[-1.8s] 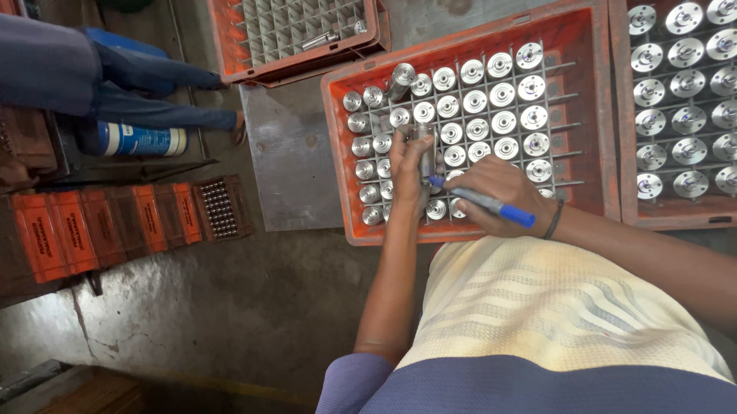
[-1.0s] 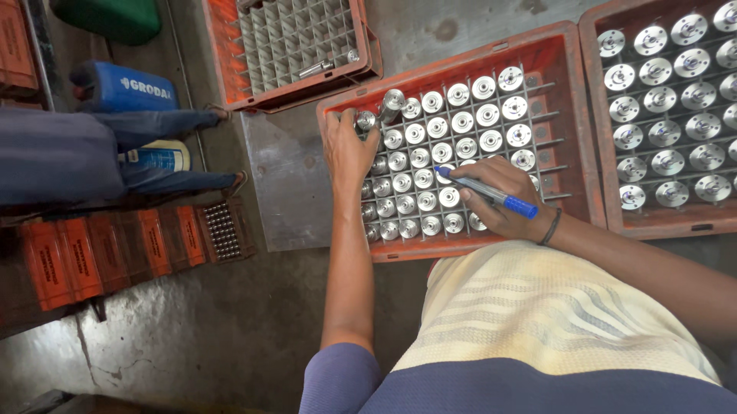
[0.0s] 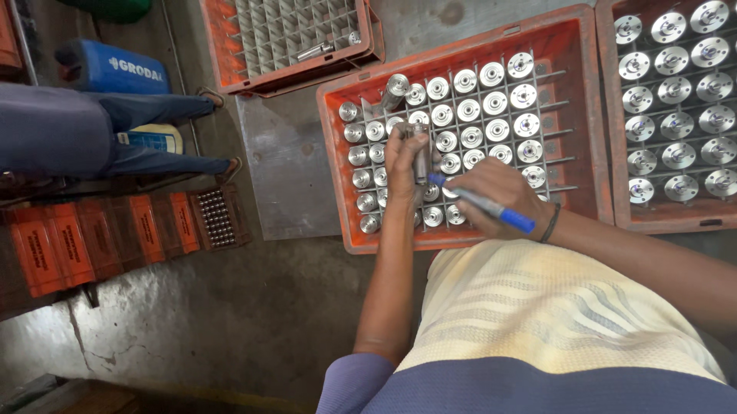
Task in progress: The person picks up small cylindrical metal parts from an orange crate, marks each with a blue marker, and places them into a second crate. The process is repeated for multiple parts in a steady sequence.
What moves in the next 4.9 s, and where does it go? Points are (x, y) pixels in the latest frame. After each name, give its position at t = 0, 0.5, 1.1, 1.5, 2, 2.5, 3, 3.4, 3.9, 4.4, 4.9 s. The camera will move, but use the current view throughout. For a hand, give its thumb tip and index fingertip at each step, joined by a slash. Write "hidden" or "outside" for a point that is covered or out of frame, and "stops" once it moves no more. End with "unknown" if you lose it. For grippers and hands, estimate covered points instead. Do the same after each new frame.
blue and grey marker: (481, 202) (484, 188) (473, 200) (489, 191) (485, 182) (540, 157) (620, 159) (645, 167) (613, 209) (615, 190) (643, 174)
cylindrical metal part: (420, 158) (370, 106) stops
cylindrical metal part: (348, 112) (351, 110) (354, 125) (423, 153) (357, 116) (347, 112) stops
cylindrical metal part: hidden hidden hidden hidden hidden hidden (496, 157) (494, 158) (504, 142) (517, 153) (500, 157)
left hand: (425, 127)/(422, 120) (366, 120)/(349, 93) (321, 110)/(347, 99) (409, 125)/(422, 122) (370, 112)/(352, 108) (397, 74)/(381, 67) (402, 114)/(397, 111) (508, 169)/(489, 156) (478, 128)/(490, 115) (512, 134)/(506, 126) (514, 154)/(493, 142)
right hand: (460, 201)/(452, 187) (462, 186)/(454, 172) (456, 197)/(443, 181) (464, 188)/(457, 172) (464, 183)/(454, 165) (512, 149)/(509, 133) (588, 150)/(584, 134) (610, 160)/(602, 142) (583, 201)/(573, 188) (581, 189)/(571, 172) (605, 170)/(594, 152)

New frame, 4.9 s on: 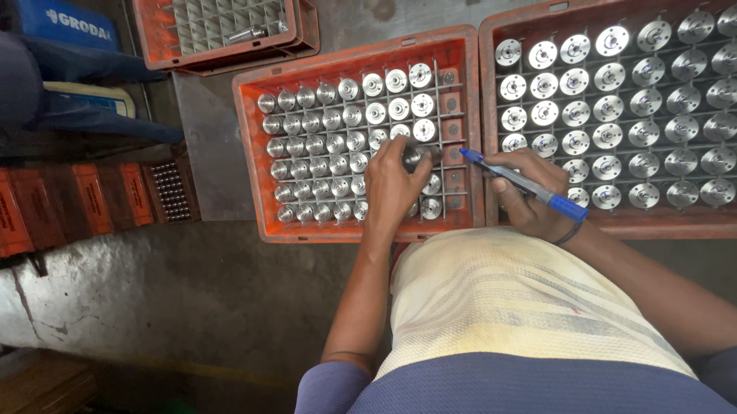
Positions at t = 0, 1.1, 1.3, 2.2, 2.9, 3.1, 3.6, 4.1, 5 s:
blue and grey marker: (524, 184) (498, 188) (497, 191) (513, 172) (522, 167) (493, 190) (481, 195) (502, 177) (471, 197)
cylindrical metal part: (424, 130) (427, 150) (426, 149) (425, 130) stops
cylindrical metal part: (423, 105) (423, 105) (423, 105) (423, 105) (411, 104) (404, 101) (433, 136) (417, 98) hidden
cylindrical metal part: (420, 76) (420, 76) (420, 76) (420, 76) (420, 76) (420, 76) (420, 76) (420, 76) (428, 126)
left hand: (430, 155)/(414, 141) (419, 120)/(438, 118) (428, 130)/(431, 121) (427, 110)/(405, 98) (428, 99)/(403, 81) (373, 79)/(401, 68) (436, 103)/(439, 97) (427, 107)/(406, 77) (411, 92)/(436, 90)
right hand: (494, 178)/(489, 160) (471, 181)/(464, 164) (470, 183)/(465, 166) (485, 165)/(480, 149) (493, 160)/(491, 144) (469, 180)/(466, 167) (458, 193)/(453, 176) (477, 168)/(473, 152) (450, 194)/(442, 181)

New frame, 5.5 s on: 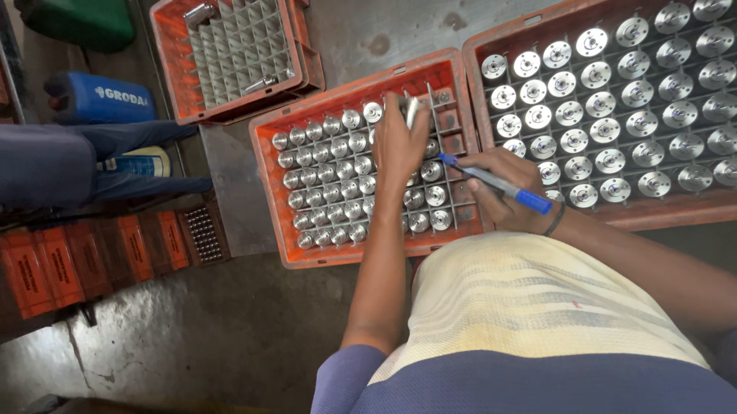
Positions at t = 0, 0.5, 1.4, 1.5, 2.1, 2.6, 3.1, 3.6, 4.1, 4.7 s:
blue and grey marker: (495, 182) (523, 173) (498, 200) (486, 216) (517, 191) (516, 186) (488, 224) (500, 210) (549, 212) (676, 197)
cylindrical metal part: (411, 113) (416, 98) stops
cylindrical metal part: hidden (404, 160) (425, 165) (426, 168) (418, 199) stops
cylindrical metal part: (440, 220) (440, 220) (440, 220) (440, 220) (440, 220) (440, 219) (410, 176) (421, 180) (432, 220) (431, 220)
left hand: (425, 102)/(414, 102) (417, 160)/(411, 156) (409, 138)/(432, 135) (420, 140)/(425, 133) (439, 199)/(418, 181) (452, 228)/(429, 217) (390, 152)/(414, 144) (419, 158)/(420, 147) (441, 229)/(442, 210) (498, 200)/(486, 182)
right hand: (471, 180)/(465, 163) (495, 167)/(491, 151) (470, 197)/(460, 184) (465, 218)/(456, 205) (485, 188)/(479, 171) (485, 184)/(480, 168) (468, 220)/(458, 208) (471, 207)/(463, 194) (519, 202)/(516, 188) (645, 191)/(636, 170)

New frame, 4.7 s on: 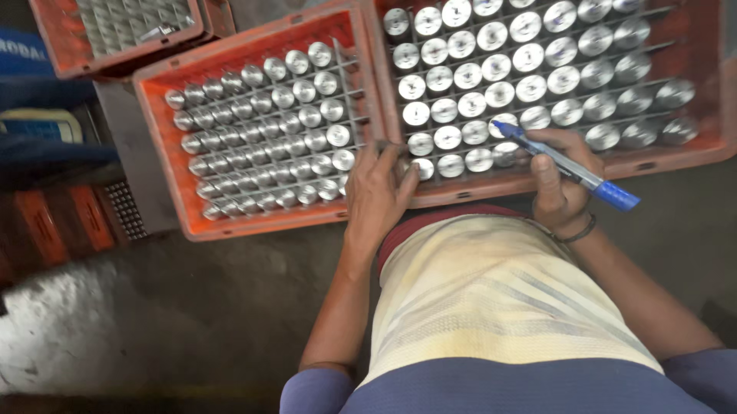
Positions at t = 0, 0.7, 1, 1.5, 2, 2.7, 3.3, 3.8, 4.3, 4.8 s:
blue and grey marker: (564, 163) (606, 196) (545, 224) (553, 198) (566, 179) (538, 199) (571, 175) (542, 200) (560, 188) (591, 172)
cylindrical metal part: (420, 144) (406, 164) (450, 157) (420, 141) (418, 143) stops
cylindrical metal part: (447, 138) (447, 138) (440, 139) (430, 140) (422, 141) (454, 150) (428, 143) hidden hidden hidden
cylindrical metal part: (474, 132) (474, 132) (474, 132) (474, 132) (474, 132) (474, 132) (474, 132) (467, 130) (479, 138) (455, 136)
left hand: (413, 168)/(402, 149) (368, 148)/(387, 135) (423, 140)/(441, 131) (429, 136)/(414, 132) (423, 152)/(399, 133) (439, 126)/(442, 118) (447, 150)/(425, 132) (436, 99)/(462, 101) (464, 122)/(464, 113) (465, 146)/(443, 125)
right hand: (538, 157)/(534, 138) (568, 192)/(559, 176) (514, 222)/(508, 206) (519, 196)/(510, 178) (537, 174)/(527, 156) (511, 196)/(504, 178) (539, 169)/(531, 150) (516, 193)/(510, 178) (529, 180)/(523, 164) (560, 164)/(552, 144)

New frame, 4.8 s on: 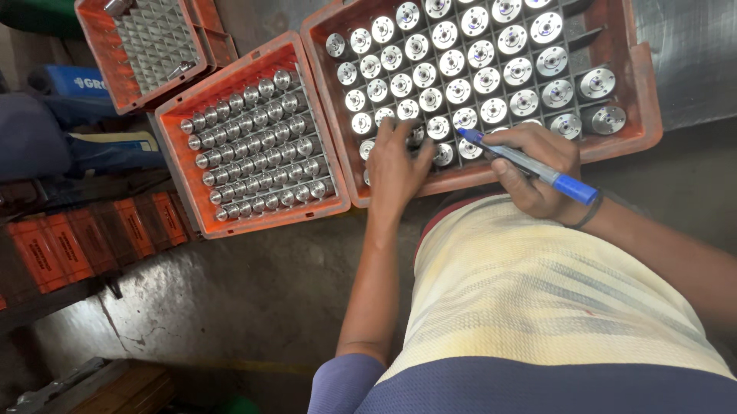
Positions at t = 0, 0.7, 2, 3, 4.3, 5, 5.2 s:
blue and grey marker: (527, 164) (503, 196) (537, 173) (578, 166) (604, 171) (551, 191) (558, 189)
cylindrical metal part: (524, 102) (524, 102) (524, 102) (524, 102) (524, 102) (505, 107) (500, 115)
left hand: (434, 143)/(414, 124) (423, 97)/(455, 104) (444, 89)/(464, 87) (495, 125)/(463, 110) (497, 126)/(480, 101) (493, 76)/(520, 86) (497, 83)/(501, 82)
right hand: (495, 159)/(491, 140) (477, 194)/(473, 178) (506, 166)/(506, 147) (547, 154)/(544, 134) (571, 155)/(572, 133) (525, 179)/(527, 162) (532, 179)/(533, 161)

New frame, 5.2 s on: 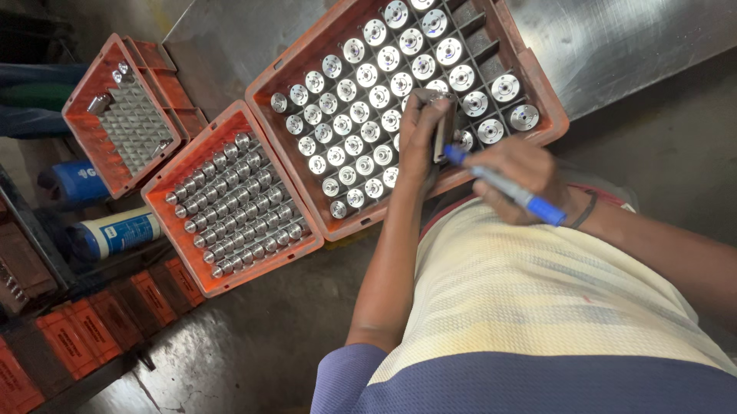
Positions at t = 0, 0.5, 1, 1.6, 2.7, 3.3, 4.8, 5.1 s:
blue and grey marker: (503, 185) (538, 164) (554, 161) (505, 194) (500, 197) (507, 180) (469, 101) (470, 106)
cylindrical metal part: (441, 129) (455, 100) (455, 100) (455, 100) (455, 100) (455, 100) (453, 104) (451, 118)
cylindrical metal part: hidden hidden hidden hidden (421, 137) (434, 136) (440, 151) (436, 151)
left hand: (434, 101)/(439, 98) (452, 126)/(439, 111) (443, 145)/(432, 121) (439, 111)/(435, 97) (403, 118)/(421, 106) (427, 114)/(432, 109) (446, 173)/(426, 150) (442, 161)/(427, 157)
right hand: (478, 182)/(475, 165) (506, 157)/(504, 136) (517, 152)/(515, 131) (476, 194)/(471, 174) (473, 193)/(469, 175) (478, 180)/(473, 162) (456, 120)/(449, 87) (456, 120)/(450, 91)

